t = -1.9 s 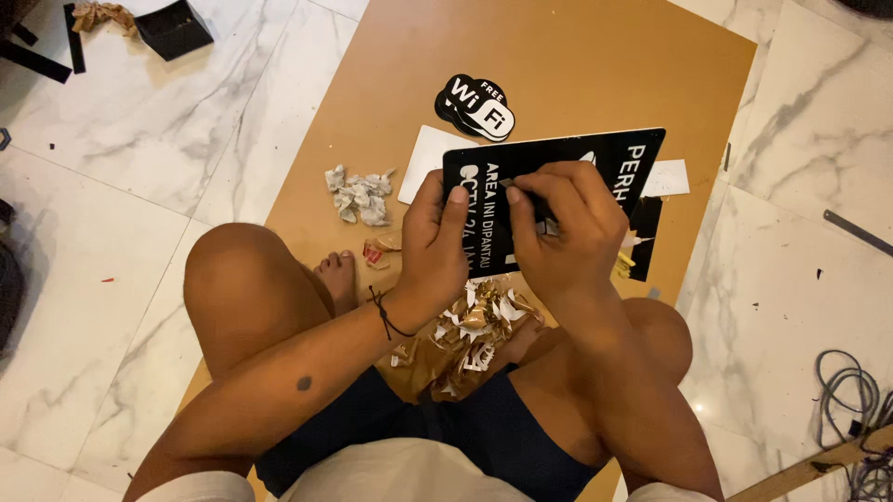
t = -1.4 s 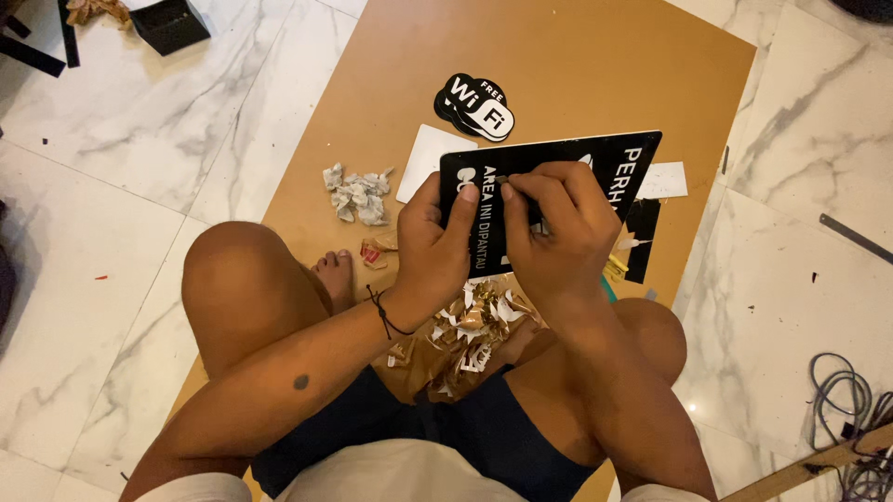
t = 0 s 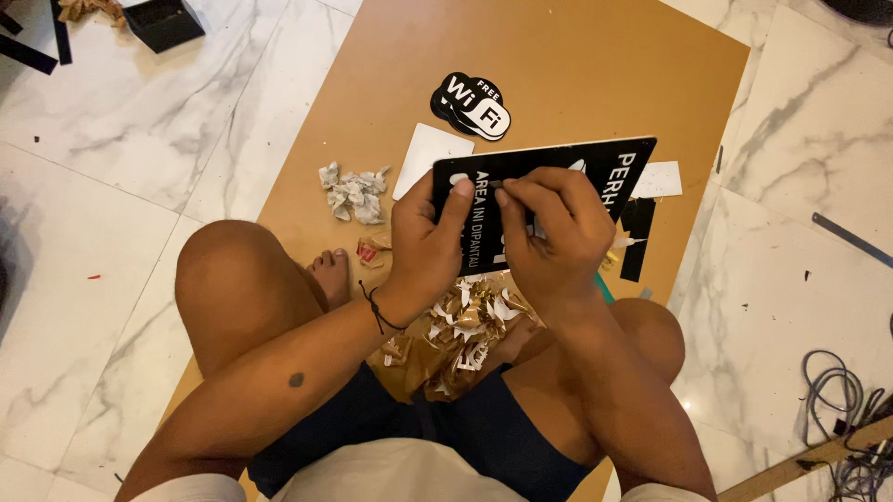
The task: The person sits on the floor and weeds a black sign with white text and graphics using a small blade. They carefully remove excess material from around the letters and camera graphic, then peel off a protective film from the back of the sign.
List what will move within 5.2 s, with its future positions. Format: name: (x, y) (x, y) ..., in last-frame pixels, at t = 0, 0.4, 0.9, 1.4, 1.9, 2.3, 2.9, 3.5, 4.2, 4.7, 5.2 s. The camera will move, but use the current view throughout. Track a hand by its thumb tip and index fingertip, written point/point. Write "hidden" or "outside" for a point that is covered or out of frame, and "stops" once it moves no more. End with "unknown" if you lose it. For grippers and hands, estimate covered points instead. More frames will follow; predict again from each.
left hand: (465, 180)/(472, 195) (468, 181)/(473, 202) (466, 181)/(473, 204) (477, 182)/(480, 189) (469, 171)/(473, 177) (460, 166)/(466, 162) (471, 188)/(471, 169) (468, 187)/(469, 170) (477, 184)/(476, 169) (447, 174)/(463, 168) (462, 190)/(490, 183)

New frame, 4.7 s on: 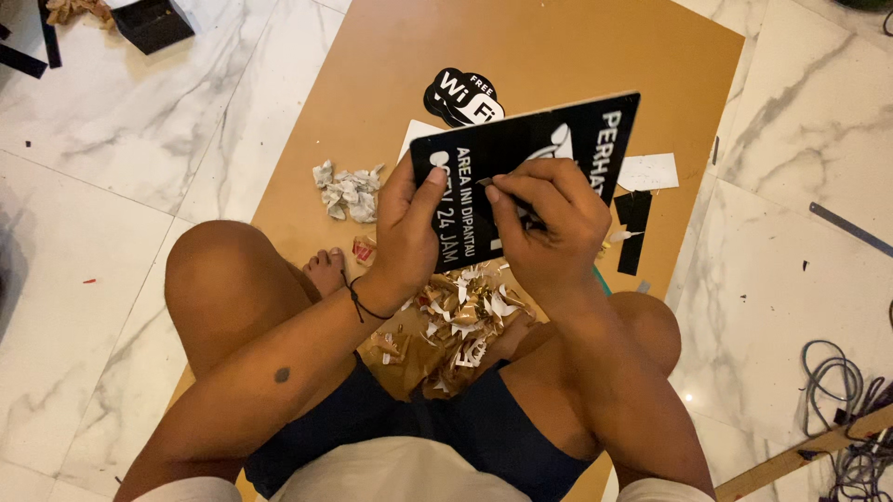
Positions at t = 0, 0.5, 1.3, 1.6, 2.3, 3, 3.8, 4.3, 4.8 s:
black CCTV warning sign: (520, 184) (536, 203) (536, 205) (534, 207) (533, 211) (524, 204) (529, 127) (629, 188) (633, 211)
craft knife with long yellow handle: (534, 216) (526, 214) (526, 215) (525, 216) (523, 221) (560, 218) (639, 255) (671, 260) (688, 281)
left hand: (435, 169)/(452, 162) (451, 185)/(480, 177) (451, 181)/(481, 180) (451, 179)/(474, 197) (453, 183)/(472, 202) (437, 173)/(462, 194) (398, 164)/(427, 143) (491, 232)/(503, 208) (473, 242)/(480, 237)
right hand: (495, 177)/(496, 181) (486, 175)/(485, 182) (486, 175)/(486, 185) (483, 176)/(483, 185) (483, 179)/(477, 188) (521, 176)/(523, 180) (703, 149)/(661, 143) (710, 180)/(732, 206) (727, 200)/(747, 232)

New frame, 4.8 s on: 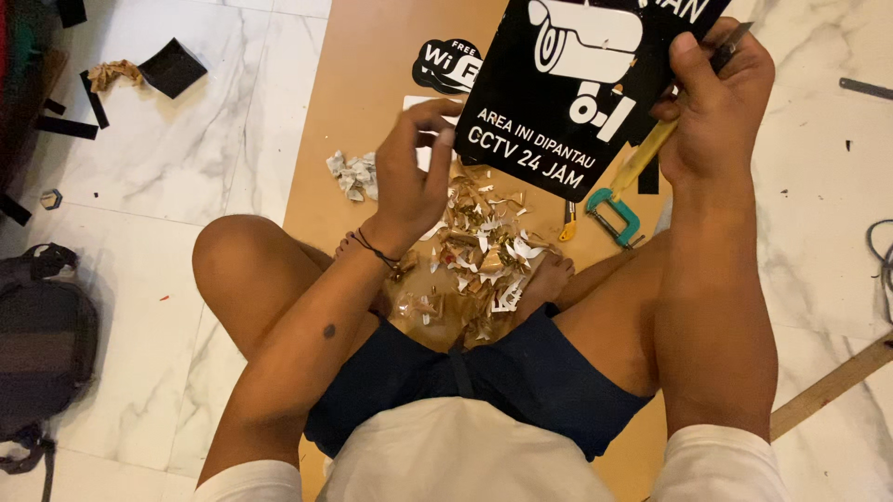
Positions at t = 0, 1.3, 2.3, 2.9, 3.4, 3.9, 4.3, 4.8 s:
black CCTV warning sign: (583, 64) (554, 79) (570, 74) (554, 80) (555, 83) (552, 85) (542, 107) (597, 96)
craft knife with long yellow handle: (664, 130) (638, 113) (666, 99) (654, 96) (655, 99) (651, 102) (647, 75) (608, 115)
left hand: (444, 128)/(451, 126) (627, 122)/(621, 3) (551, 25)/outside (570, 57)/(565, 37) (571, 63)/(568, 38) (562, 68)/(567, 37) (530, 85)/(527, 72) (523, 98)/(533, 70)
right hand: (676, 34)/(707, 61) (623, 55)/(636, 75) (654, 48)/(656, 68) (634, 54)/(634, 65) (632, 58)/(630, 65) (625, 63)/(626, 74) (616, 43)/(620, 30) (563, 84)/(569, 81)

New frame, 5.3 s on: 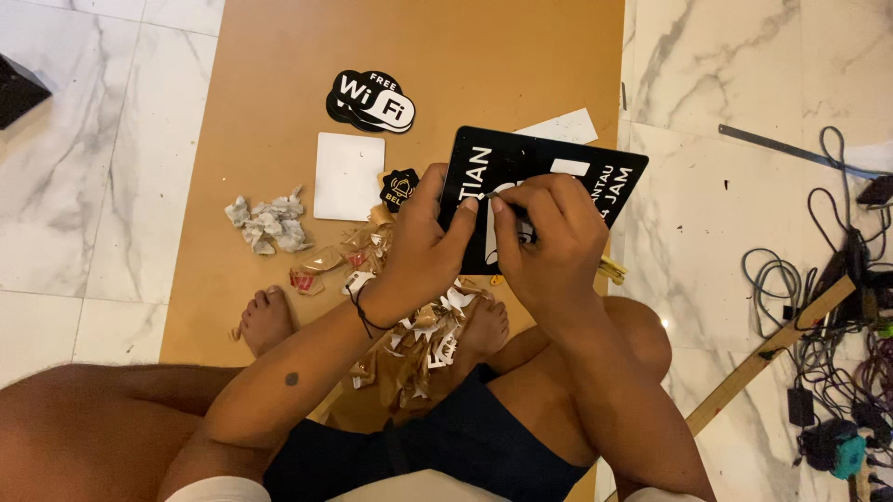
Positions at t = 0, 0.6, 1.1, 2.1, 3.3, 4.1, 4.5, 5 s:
black CCTV warning sign: (537, 208) (530, 187) (465, 118) (464, 129) (390, 115) (364, 129) (351, 162) (345, 149)
craft knife with long yellow handle: (544, 234) (569, 231) (648, 209) (602, 224) (609, 258) (555, 274) (506, 274) (475, 241)
left hand: (465, 201)/(473, 190) (446, 178)/(465, 171) (347, 121)/(365, 107) (392, 139)/(313, 75) (463, 209)/(452, 198) (433, 216)/(415, 186) (423, 235)/(407, 214) (417, 208)/(395, 180)
right hand: (500, 192)/(503, 203) (525, 200)/(530, 199) (611, 174)/(607, 176) (565, 188)/(563, 191) (613, 199)/(554, 212) (515, 259)/(500, 238) (457, 253)/(445, 236) (438, 209)/(428, 204)

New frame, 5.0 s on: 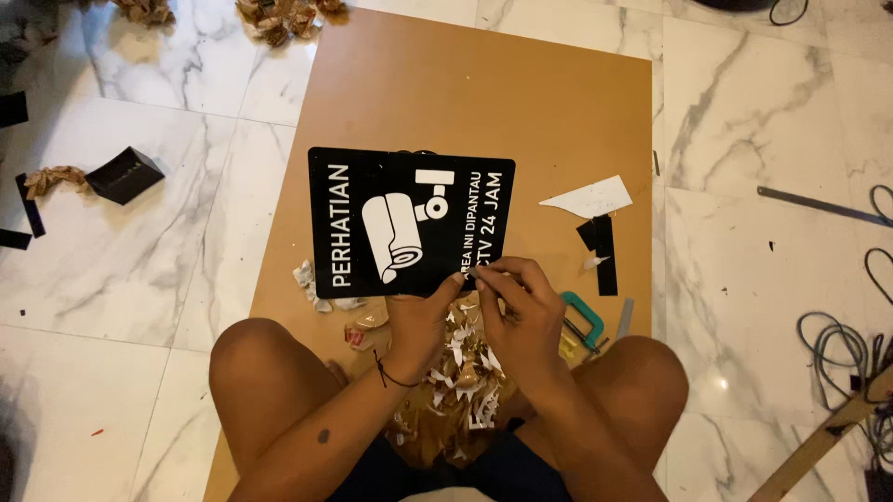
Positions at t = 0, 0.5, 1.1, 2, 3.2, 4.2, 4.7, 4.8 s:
black CCTV warning sign: (409, 223) (407, 223) (404, 215) (397, 216) (420, 211) (416, 177) (464, 204) (483, 220)
craft knife with long yellow handle: (519, 307) (520, 297) (522, 295) (530, 296) (566, 273) (562, 272) (564, 286) (575, 279)
left hand: (469, 272)/(450, 248) (463, 273)/(444, 249) (458, 278)/(438, 253) (459, 272)/(445, 247) (464, 272)/(453, 242) (413, 234)/(416, 240) (437, 240)/(391, 218) (399, 231)/(333, 205)
right hand: (486, 277)/(478, 274) (483, 264)/(476, 263) (483, 273)/(476, 271) (490, 271)/(491, 259) (546, 245)/(539, 241) (542, 252)/(528, 239) (556, 245)/(563, 240) (556, 248)/(561, 241)

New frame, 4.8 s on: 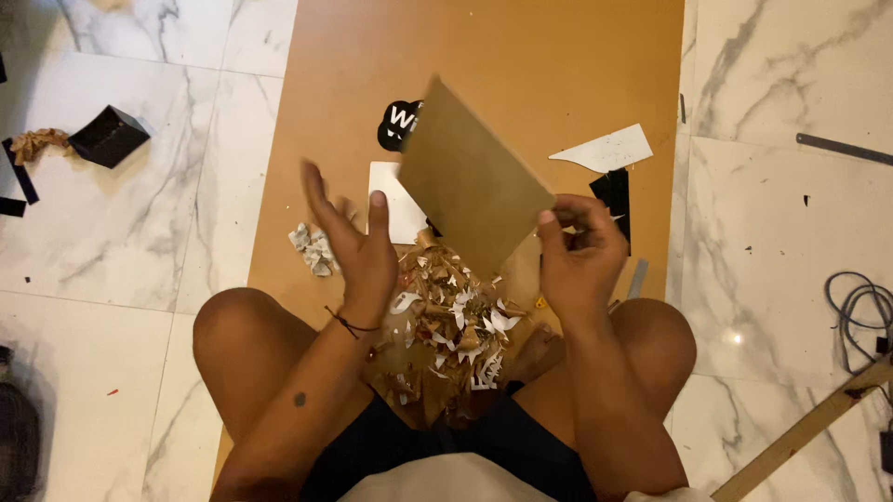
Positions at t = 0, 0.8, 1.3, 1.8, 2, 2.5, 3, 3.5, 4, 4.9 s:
black CCTV warning sign: (472, 181) (413, 292) (415, 293) (415, 296) (413, 299) (415, 302) (416, 302) (415, 299) (409, 291) (412, 290)
craft knife with long yellow handle: (569, 244) (519, 262) (519, 266) (517, 266) (517, 267) (517, 266) (518, 264) (515, 255) (504, 253) (492, 289)
left hand: (380, 194)/(306, 166) (451, 244)/(457, 236) (456, 248)/(459, 242) (452, 246)/(454, 243) (451, 245)/(454, 243) (453, 246)/(453, 245) (454, 252)/(455, 247) (451, 246)/(455, 243) (449, 251)/(456, 240) (460, 251)/(464, 245)
right hand: (550, 211)/(555, 204) (495, 242)/(481, 211) (486, 247)/(484, 244) (482, 243)/(481, 245) (480, 242)/(481, 246) (480, 241)/(480, 246) (478, 244)/(477, 249) (477, 242)/(474, 245) (466, 239)/(468, 248) (481, 248)/(480, 255)

